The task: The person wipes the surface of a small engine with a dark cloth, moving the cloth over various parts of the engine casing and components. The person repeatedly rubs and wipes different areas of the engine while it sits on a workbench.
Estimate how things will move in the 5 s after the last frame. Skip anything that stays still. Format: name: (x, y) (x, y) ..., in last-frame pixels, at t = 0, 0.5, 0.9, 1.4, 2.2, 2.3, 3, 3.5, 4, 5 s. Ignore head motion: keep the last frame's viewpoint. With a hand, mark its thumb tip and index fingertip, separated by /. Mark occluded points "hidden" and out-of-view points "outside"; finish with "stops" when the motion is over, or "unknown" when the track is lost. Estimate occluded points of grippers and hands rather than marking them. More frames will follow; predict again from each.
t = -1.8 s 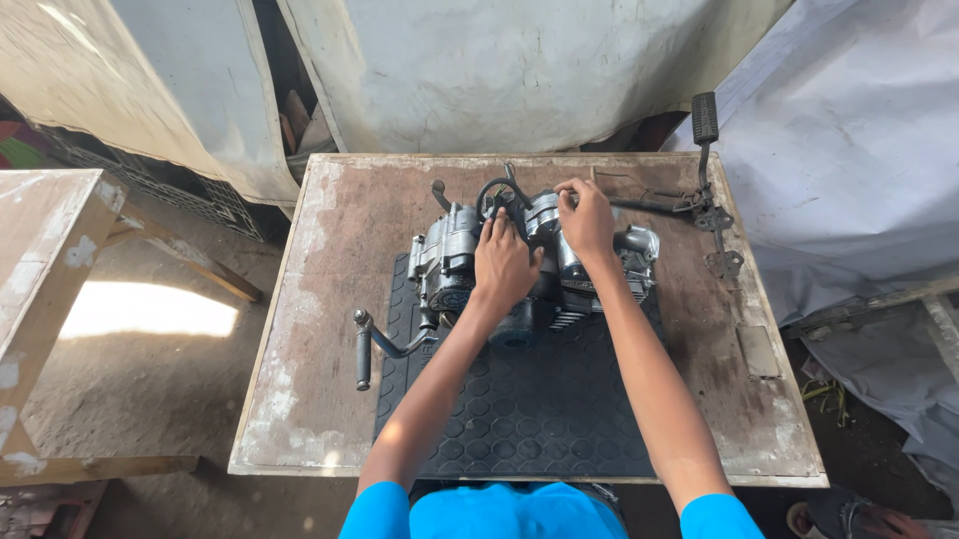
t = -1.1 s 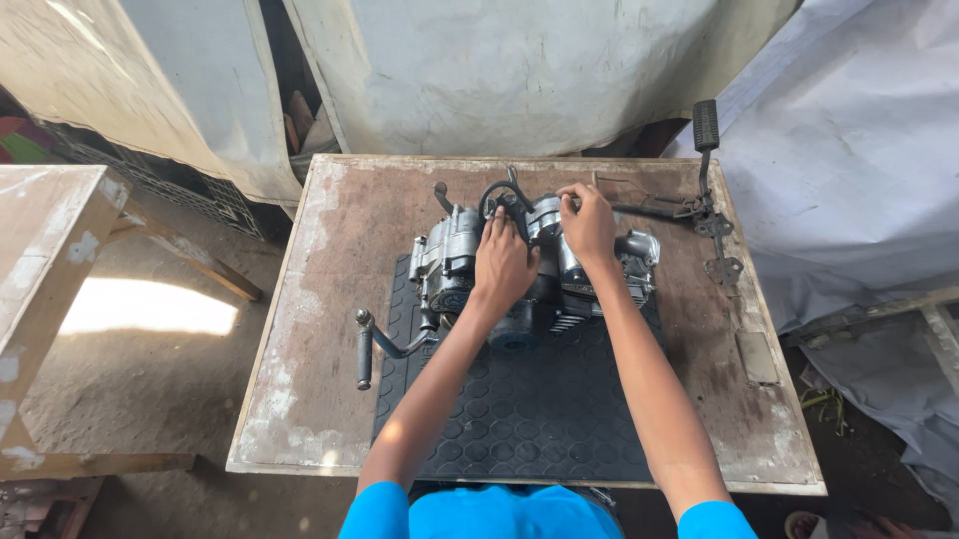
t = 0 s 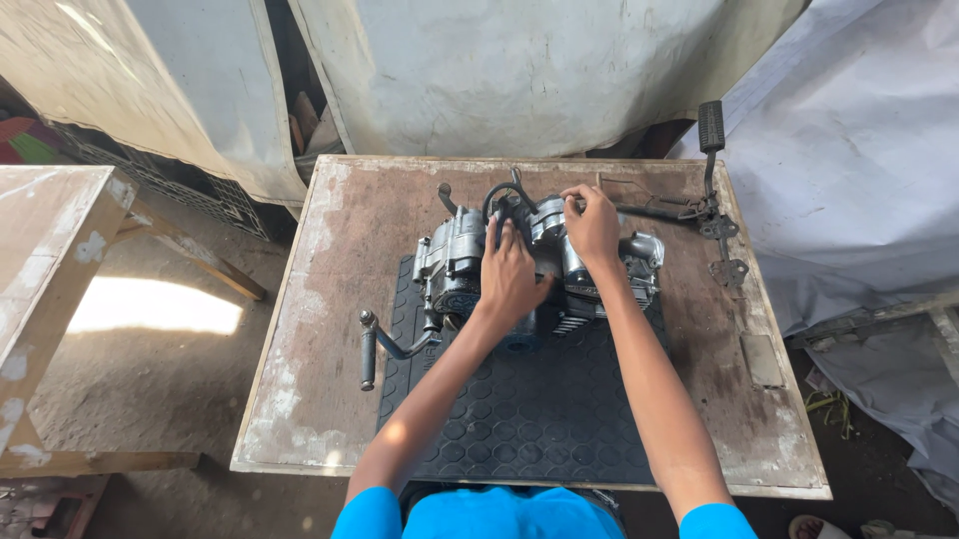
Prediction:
dark blue cloth: (508, 231) (511, 232) (512, 240) (512, 239) (511, 229) (510, 236) (513, 257) (511, 238) (511, 228) (509, 238)
left hand: (550, 276)/(515, 235) (557, 269)/(517, 234) (556, 278)/(521, 237) (557, 280)/(521, 238) (541, 254)/(516, 226) (541, 269)/(518, 235) (547, 295)/(520, 251) (547, 282)/(519, 236) (548, 265)/(518, 226) (545, 266)/(520, 234)

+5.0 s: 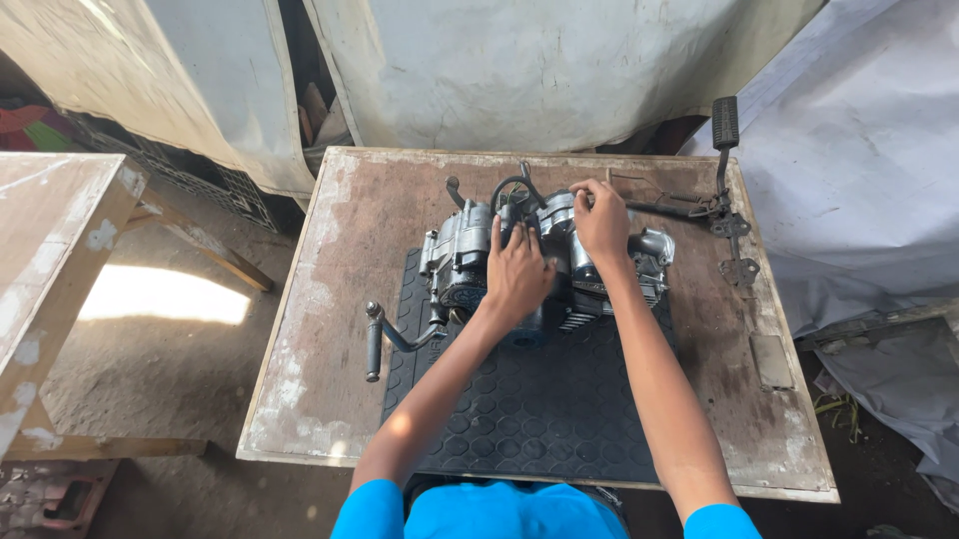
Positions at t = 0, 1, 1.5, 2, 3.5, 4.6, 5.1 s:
dark blue cloth: (517, 232) (508, 232) (506, 233) (475, 218) (475, 209) (474, 214) (479, 222)
left hand: (553, 261)/(528, 228) (536, 275)/(510, 229) (543, 264)/(499, 230) (524, 250)/(483, 215) (519, 226)/(481, 204) (528, 244)/(486, 214) (530, 251)/(492, 221)

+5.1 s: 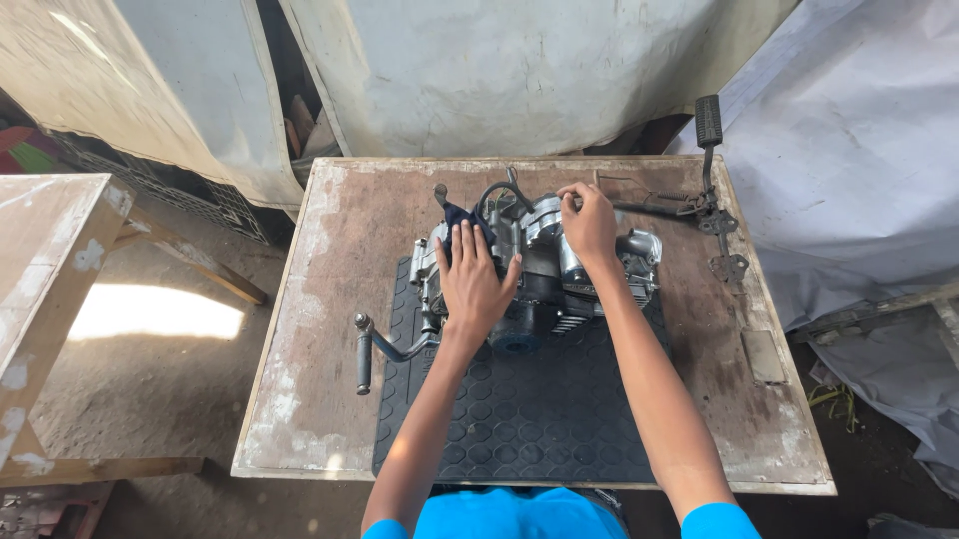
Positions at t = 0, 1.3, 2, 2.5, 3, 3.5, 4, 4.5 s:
left hand: (516, 256)/(478, 228) (507, 242)/(469, 212) (505, 250)/(470, 218) (507, 253)/(470, 216) (505, 249)/(469, 215) (510, 258)/(473, 222) (505, 274)/(472, 235) (514, 280)/(477, 241)

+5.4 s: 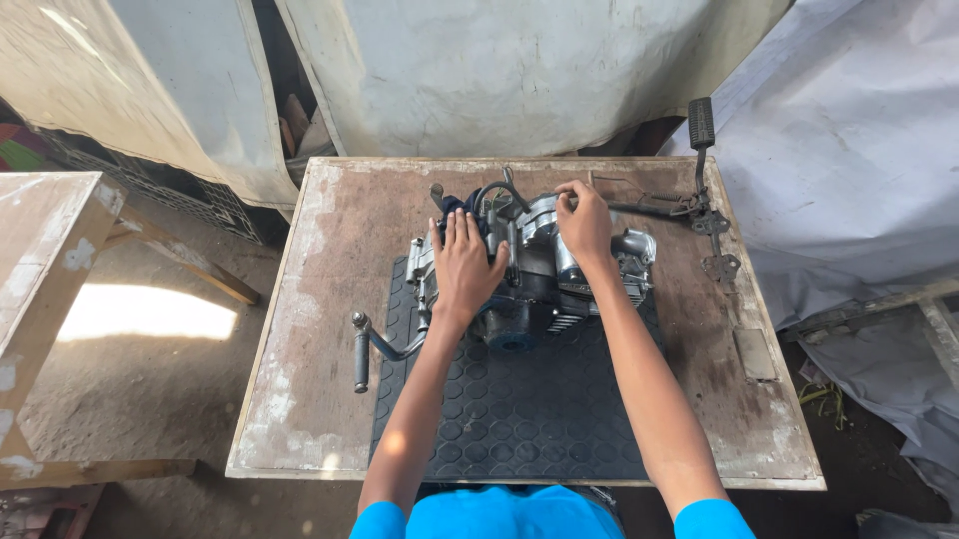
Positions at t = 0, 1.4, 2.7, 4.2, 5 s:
left hand: (503, 244)/(469, 216) (510, 268)/(471, 233) stops

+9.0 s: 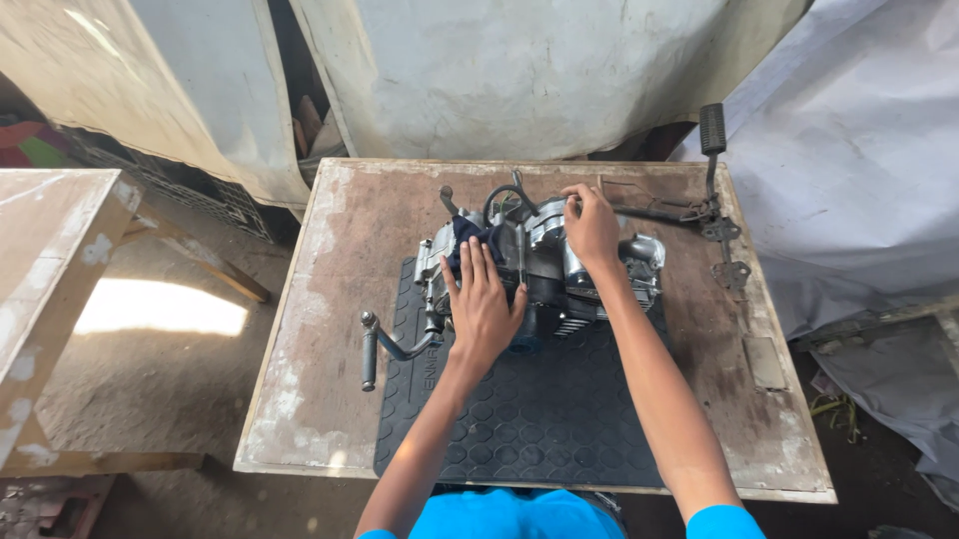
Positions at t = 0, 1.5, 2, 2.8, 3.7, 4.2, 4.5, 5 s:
dark blue cloth: (474, 243) (464, 217) (467, 225) (466, 211) (464, 236) (466, 226) (463, 214) (464, 226)
left hand: (523, 288)/(485, 246) (510, 244)/(473, 216) (513, 263)/(473, 226) (517, 245)/(475, 214) (513, 283)/(472, 240) (512, 272)/(471, 231) (511, 253)/(473, 215) (511, 268)/(469, 229)

